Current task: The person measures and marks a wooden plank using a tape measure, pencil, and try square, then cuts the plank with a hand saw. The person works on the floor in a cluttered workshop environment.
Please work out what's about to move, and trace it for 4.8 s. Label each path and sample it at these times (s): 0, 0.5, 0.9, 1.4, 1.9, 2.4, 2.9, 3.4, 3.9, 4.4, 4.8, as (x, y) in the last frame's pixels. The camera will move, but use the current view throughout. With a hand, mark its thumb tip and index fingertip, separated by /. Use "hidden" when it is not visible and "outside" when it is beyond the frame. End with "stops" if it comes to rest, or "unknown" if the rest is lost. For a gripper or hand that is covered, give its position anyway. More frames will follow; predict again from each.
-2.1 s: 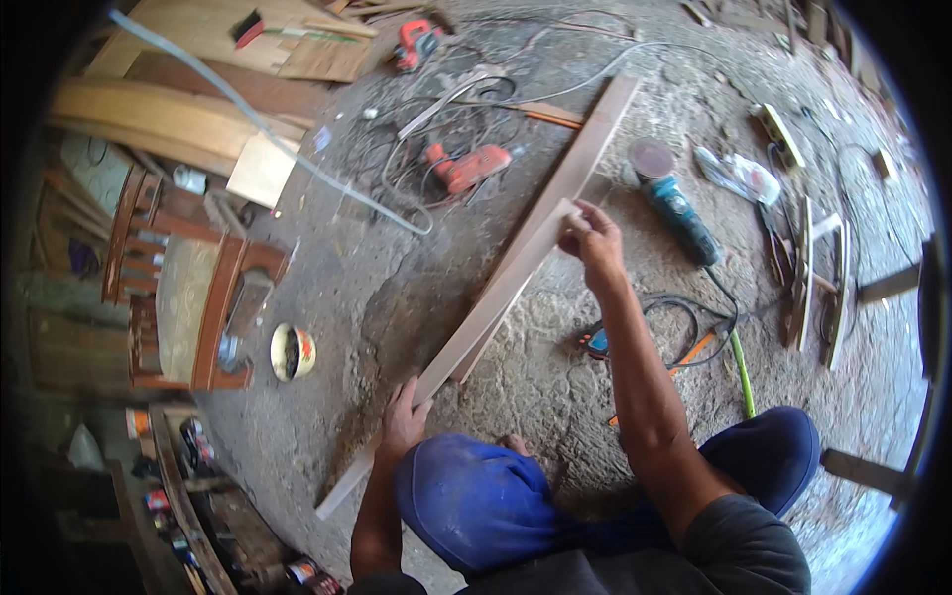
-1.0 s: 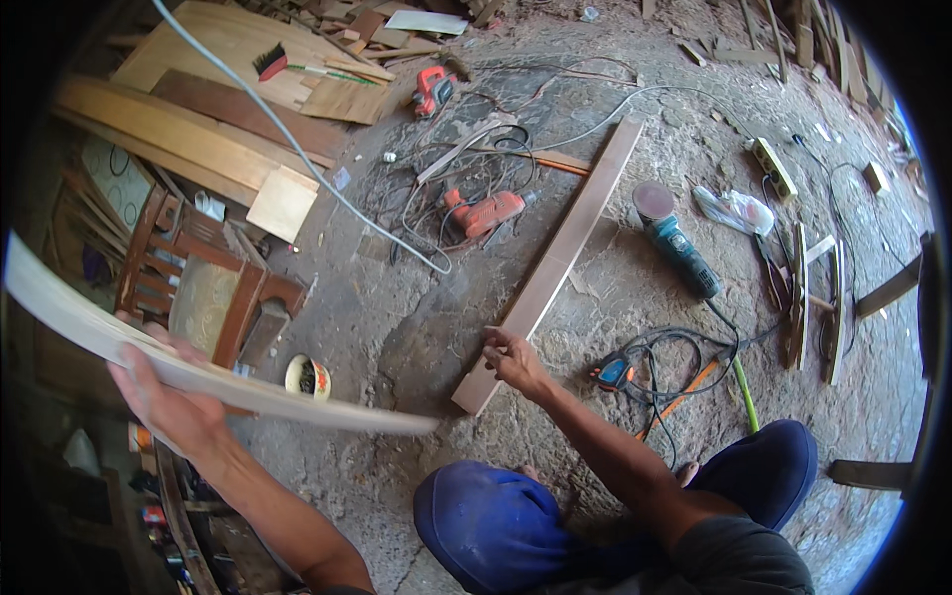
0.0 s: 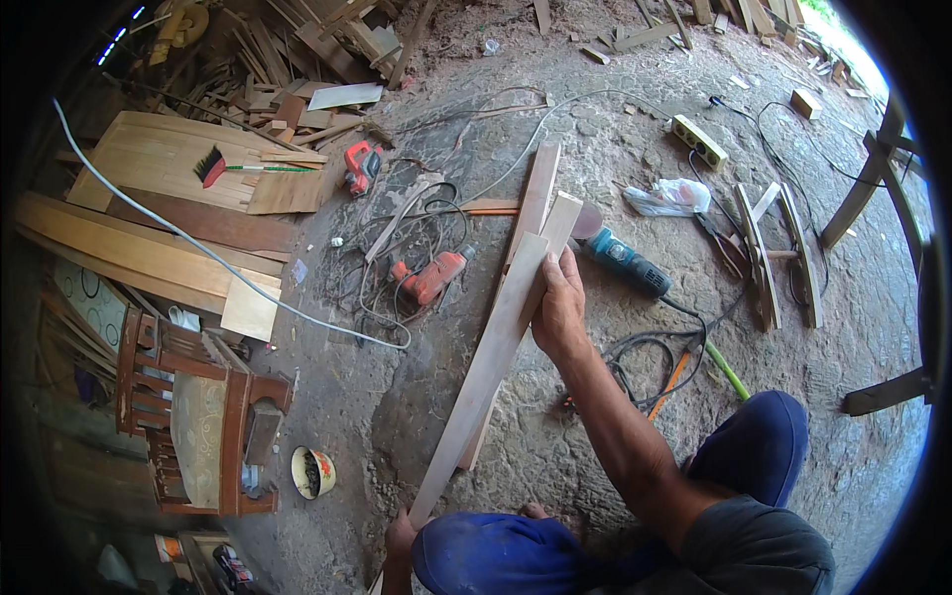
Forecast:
pair of long thin wooden strips: (483, 375) (491, 383) (484, 393) (489, 395) (489, 400) (491, 404) (506, 399) (512, 408) (494, 433) (447, 461) (440, 466)
left hand: (434, 519)/(409, 507) (443, 505)/(415, 477) (430, 506)/(422, 489) (441, 515)/(439, 497) (433, 504)/(438, 497) (424, 498)/(426, 502) (442, 497)/(427, 491) (452, 506)/(430, 490) (461, 498)/(439, 473) (429, 515)/(414, 504) (429, 518)/(417, 510)
right hand: (549, 253)/(541, 236) (546, 253)/(541, 252) (572, 236)/(560, 220) (561, 246)/(554, 228) (569, 248)/(559, 230) (579, 247)/(564, 234) (558, 254)/(600, 233) (569, 264)/(592, 249) (554, 294)/(577, 279) (494, 340)/(497, 336) (492, 337)/(489, 337)

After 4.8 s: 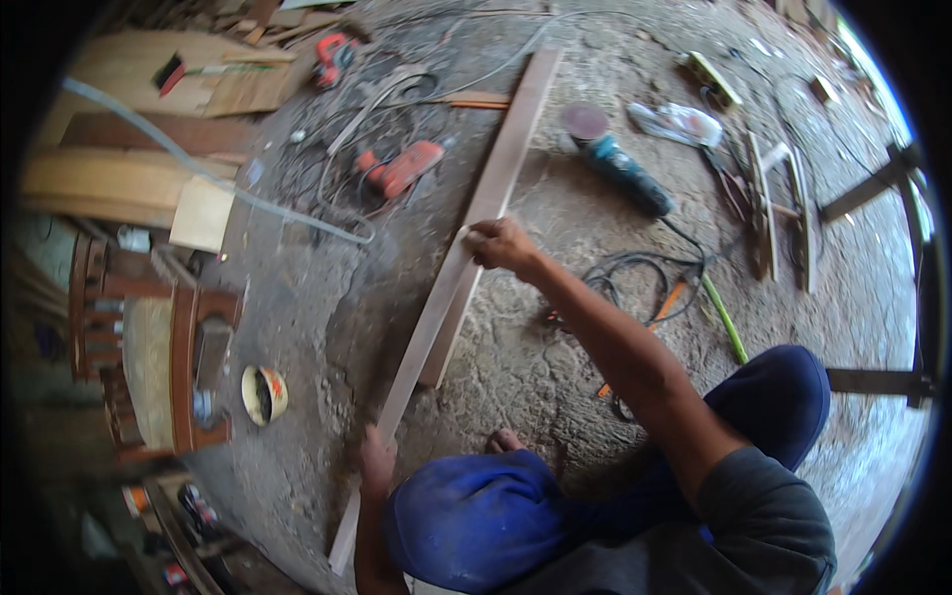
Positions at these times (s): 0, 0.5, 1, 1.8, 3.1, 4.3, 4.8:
black, orange and blue tape measure: (555, 317) (555, 317) (555, 317) (572, 311) (529, 267) (438, 252) (435, 260)
orange pencil: (479, 104) (479, 104) (479, 104) (479, 104) (479, 104) (495, 94) (500, 230)
left hand: (389, 443)/(376, 434) (408, 424)/(398, 419) (403, 429)/(380, 394) (554, 330)/(544, 307) (529, 279)/(529, 255) (439, 266)/(436, 263) (428, 267)/(428, 260)
right hand: (469, 236)/(465, 237) (495, 233)/(493, 197) (603, 353)/(587, 349) (570, 329)/(564, 295) (710, 369)/(692, 345) (494, 114)/(496, 107) (486, 250)/(492, 252)

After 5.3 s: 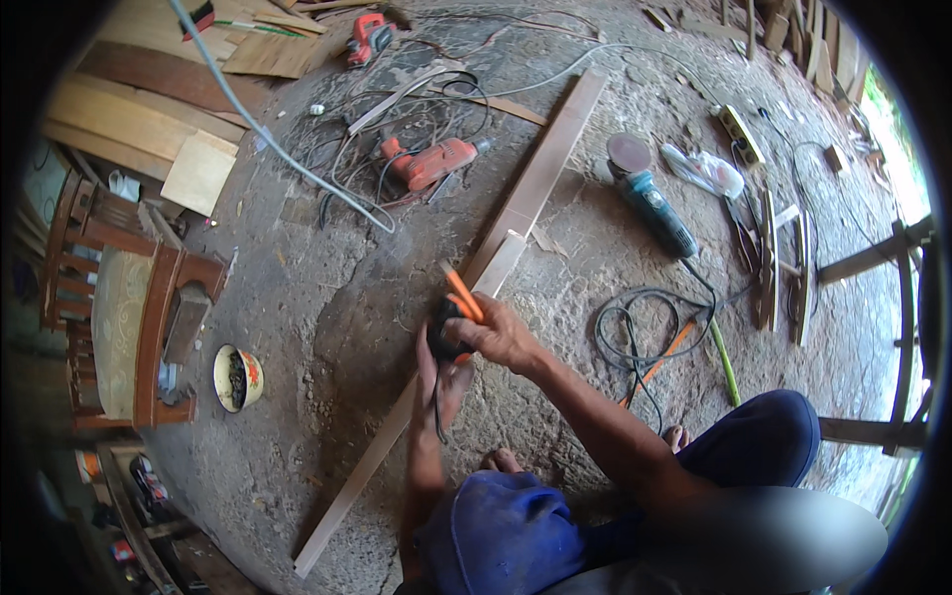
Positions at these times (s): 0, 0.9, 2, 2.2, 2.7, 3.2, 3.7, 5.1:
pair of long thin wooden strips: (406, 403) (406, 403) (406, 403) (402, 424) (401, 421) (400, 422) (416, 407) (462, 404)
black, orange and blue tape measure: (451, 333) (422, 457) (352, 520) (357, 517) (362, 515) (361, 514) (366, 513) (400, 505)
orange pencil: (464, 295) (426, 386) (541, 204) (542, 202) (538, 205) (533, 206) (562, 240) (597, 255)
left hand: (459, 359)/(445, 328) (427, 445)/(419, 430) (358, 494)/(358, 502) (363, 484)/(362, 492) (365, 479)/(362, 485) (365, 479)/(362, 486) (363, 480)/(359, 488) (399, 481)/(389, 484)
right hand: (453, 321)/(452, 305) (437, 418)/(436, 409) (521, 239)/(526, 235) (526, 234)/(531, 230) (523, 233)/(528, 230) (521, 234)/(525, 232) (541, 249)/(543, 250) (577, 269)/(579, 278)

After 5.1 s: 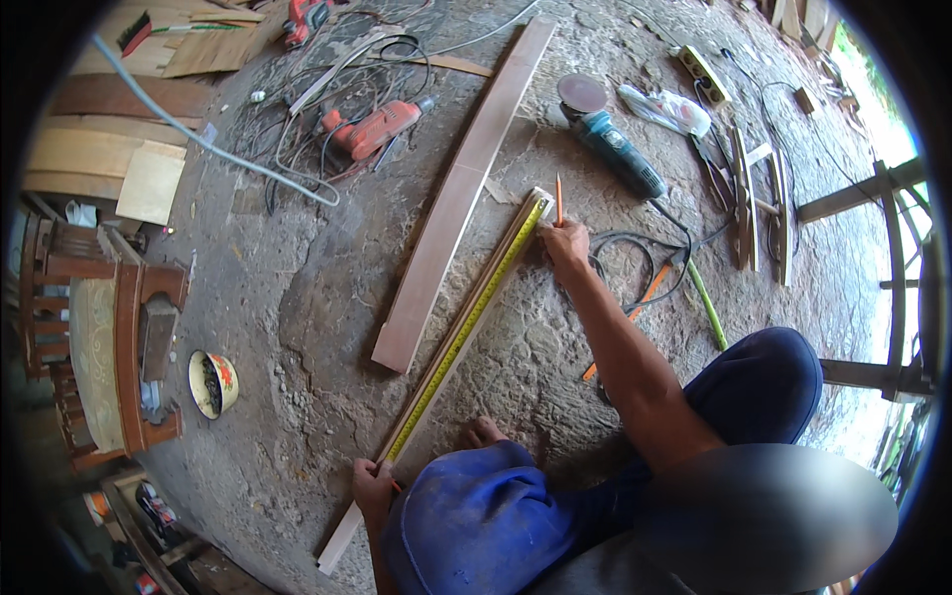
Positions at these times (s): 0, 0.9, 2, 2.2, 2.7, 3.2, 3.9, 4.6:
pair of long thin wooden strips: (436, 375) (435, 367) (410, 374) (409, 373) (418, 375) (423, 381) (432, 381) (437, 386)
orange pencil: (559, 204) (552, 194) (595, 189) (585, 193) (583, 198) (583, 193) stops
right hand: (539, 219)/(542, 229) (536, 212)/(538, 217) (580, 190)/(575, 186) (573, 196)/(574, 195) (552, 196)/(550, 197) (552, 194)/(550, 195) (552, 194)/(549, 194) (535, 196)/(531, 194)

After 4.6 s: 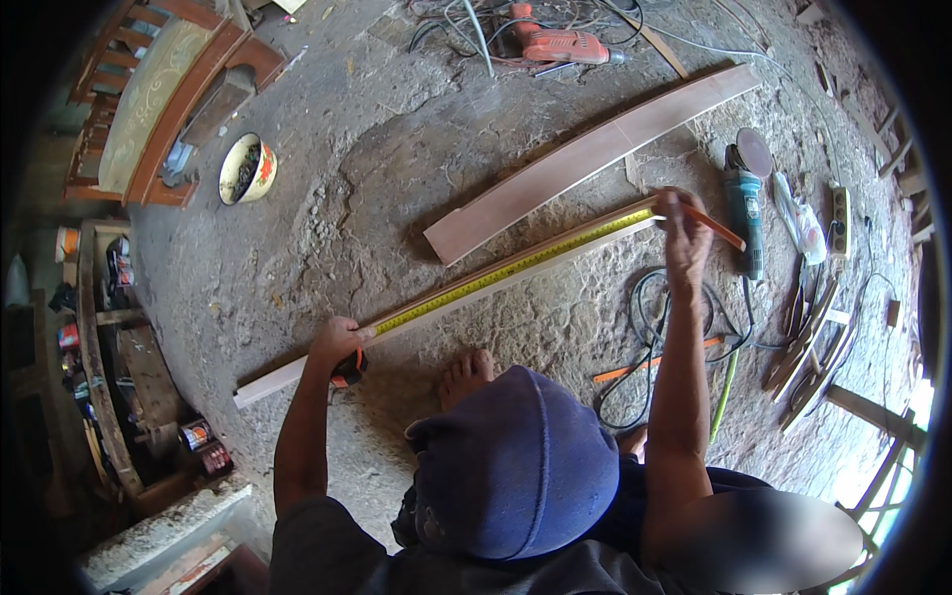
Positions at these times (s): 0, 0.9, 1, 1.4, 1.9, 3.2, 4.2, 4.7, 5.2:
pair of long thin wooden strips: (451, 297) (454, 293) (455, 292) (454, 291) (456, 290) (430, 311) stops
black, orange and blue tape measure: (347, 367) (353, 367) (353, 368) (351, 369) (351, 369) (370, 369) stops
orange pencil: (710, 225) (594, 219) (588, 219) (580, 219) (577, 219) (466, 281) (446, 288) stops
right hand: (668, 198)/(663, 195) (550, 246)/(553, 244) (548, 246)/(551, 244) (546, 248)/(548, 245) (544, 248)/(548, 247) (428, 303)/(430, 300) (416, 306)/(422, 305) stops

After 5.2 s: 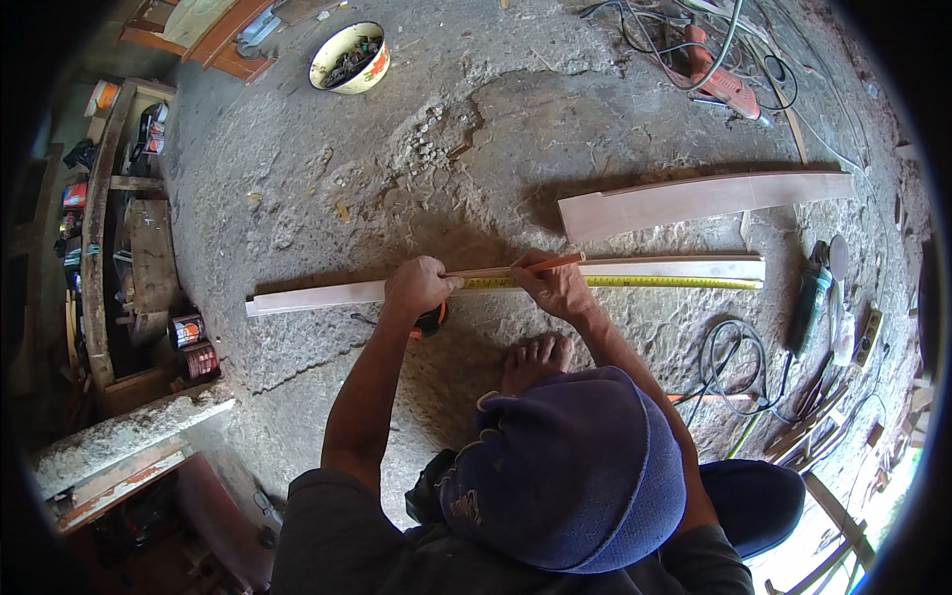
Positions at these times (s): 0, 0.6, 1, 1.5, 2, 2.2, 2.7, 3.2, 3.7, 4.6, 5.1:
pair of long thin wooden strips: (509, 278) (511, 278) (511, 279) (507, 280) (512, 285) (529, 277) (618, 270) (605, 256) (622, 261) stops
black, orange and blue tape measure: (428, 318) (429, 317) (429, 319) (435, 325) (439, 337) (416, 332) (326, 336) (396, 351) (448, 338) (405, 329) (405, 329)
orange pencil: (552, 263) (573, 290) (546, 300) (531, 291) (546, 306) (582, 296) (631, 287) (674, 279) (709, 273) (700, 262) (700, 262)
left hand: (459, 284)/(438, 283) (460, 283)/(438, 285) (458, 285)/(440, 285) (458, 285)/(441, 286) (458, 293)/(437, 285) (443, 291)/(421, 270) (362, 296)/(353, 307) (433, 317)/(417, 318) (480, 298)/(459, 291) (434, 293)/(412, 301) (435, 296)/(412, 304)
right hand: (517, 272)/(518, 272) (554, 285)/(551, 256) (536, 285)/(535, 266) (531, 278)/(531, 263) (534, 284)/(537, 272) (560, 276)/(567, 267) (613, 286)/(614, 266) (664, 249)/(665, 237) (698, 253)/(707, 240) (694, 247)/(705, 231) (694, 248)/(705, 232)

